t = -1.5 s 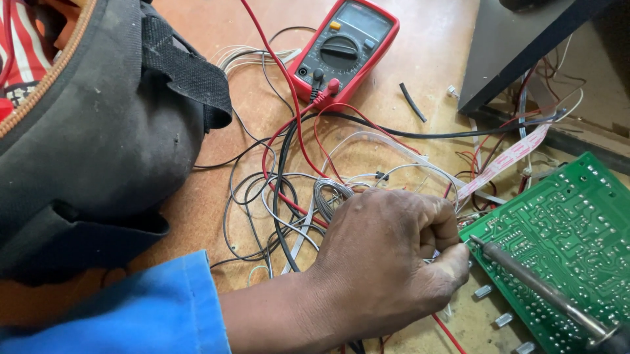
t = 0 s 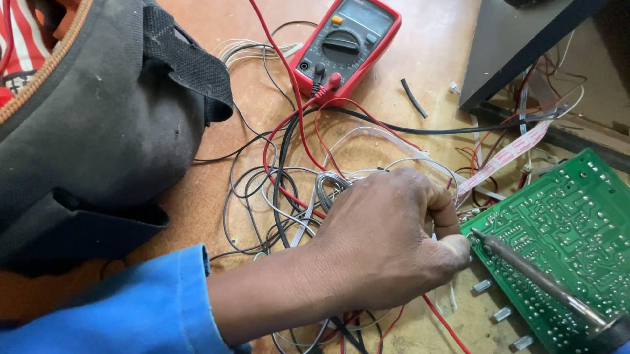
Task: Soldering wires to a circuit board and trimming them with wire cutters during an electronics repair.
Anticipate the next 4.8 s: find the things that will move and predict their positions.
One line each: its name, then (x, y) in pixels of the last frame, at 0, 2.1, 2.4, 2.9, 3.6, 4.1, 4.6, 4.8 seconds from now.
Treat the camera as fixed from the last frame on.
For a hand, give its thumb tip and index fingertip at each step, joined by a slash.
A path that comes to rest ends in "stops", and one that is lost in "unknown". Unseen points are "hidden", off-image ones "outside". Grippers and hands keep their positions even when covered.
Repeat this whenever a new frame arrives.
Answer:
soldering iron with blue and grey handle: hidden hidden hidden hidden outside outside (618, 228) outside
thin white wire: (423, 160) (428, 160) (431, 162) (456, 263) (472, 244) (489, 272) (494, 263) (500, 266)
left hand: (454, 247)/(447, 258) (458, 242)/(445, 252) (461, 245)/(451, 254) (479, 223)/(444, 247) (462, 282)/(451, 288) (509, 276)/(477, 275) (501, 270)/(486, 267) (507, 270)/(499, 270)

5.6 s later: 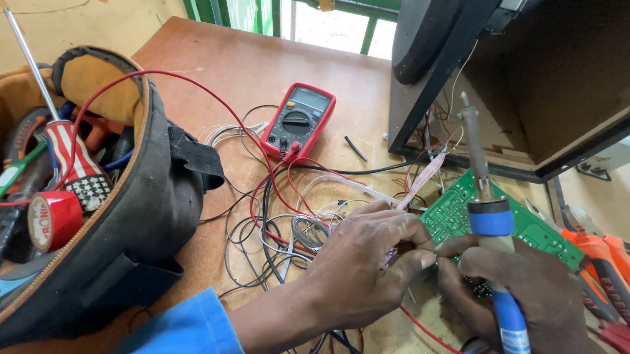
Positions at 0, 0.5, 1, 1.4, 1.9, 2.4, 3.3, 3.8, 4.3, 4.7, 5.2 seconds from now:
soldering iron with blue and grey handle: (490, 216) (497, 230) hidden hidden hidden (578, 213) (588, 214) (588, 210) (543, 207) (551, 202) (525, 218)
coil of silver solder wire: (311, 232) (311, 232) (311, 232) (311, 232) (311, 232) (326, 237) (353, 192) (358, 133) (410, 218) (372, 211) (386, 251)
thin white wire: (436, 256) (445, 259) (412, 246) (382, 235) (405, 268) stops
left hand: (427, 258)/(422, 258) (429, 263)/(434, 259) (427, 247)/(426, 247) (429, 237)/(419, 242) (341, 223)/(346, 224) (301, 242)/(335, 219) (340, 182)/(327, 187) (324, 112)/(326, 127) (381, 206)/(378, 205) (407, 215)/(373, 247) (440, 276)/(427, 275)
right hand: (441, 263)/(460, 284) (434, 275)/(461, 331) (555, 249)/(545, 230) (534, 237)/(516, 252) (522, 249)/(532, 298) (516, 253)/(530, 282) (529, 290)/(517, 268) (486, 275)/(538, 252) (463, 246)/(497, 238) (482, 252)/(514, 245) (470, 287)/(482, 265)

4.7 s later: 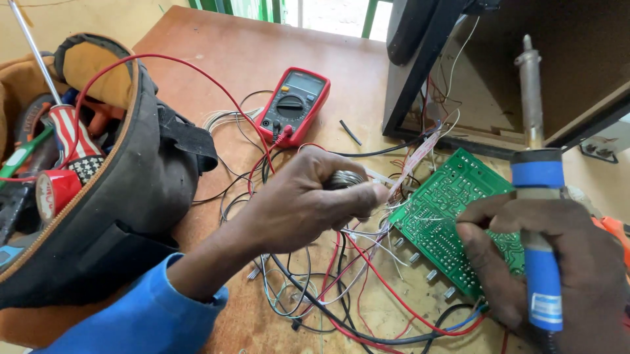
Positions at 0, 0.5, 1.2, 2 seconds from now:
soldering iron with blue and grey handle: (537, 177) (511, 194) (584, 179) (463, 222)
coil of silver solder wire: (345, 182) (357, 219) hidden hidden
thin white wire: (386, 249) (386, 249) (386, 249) (401, 254)
left hand: (389, 190)/(356, 223) (417, 248)/(409, 249) (381, 229)/(388, 239) (405, 226)/(388, 235)
right hand: (468, 229)/(499, 221) (455, 264)/(466, 241) (491, 237)/(489, 238) (418, 279)/(428, 267)

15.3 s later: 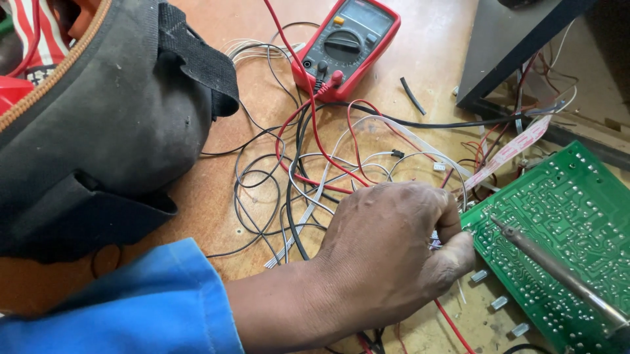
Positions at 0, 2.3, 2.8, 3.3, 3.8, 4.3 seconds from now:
soldering iron with blue and grey handle: hidden hidden hidden (608, 268) (603, 265) (629, 272)
coil of silver solder wire: hidden hidden hidden hidden (284, 44) outside
thin white wire: (433, 155) (484, 244) stops
left hand: (470, 241)/(437, 254) (397, 243)/(398, 239) (408, 152)/(393, 149) (418, 70)/(414, 91) outside outside

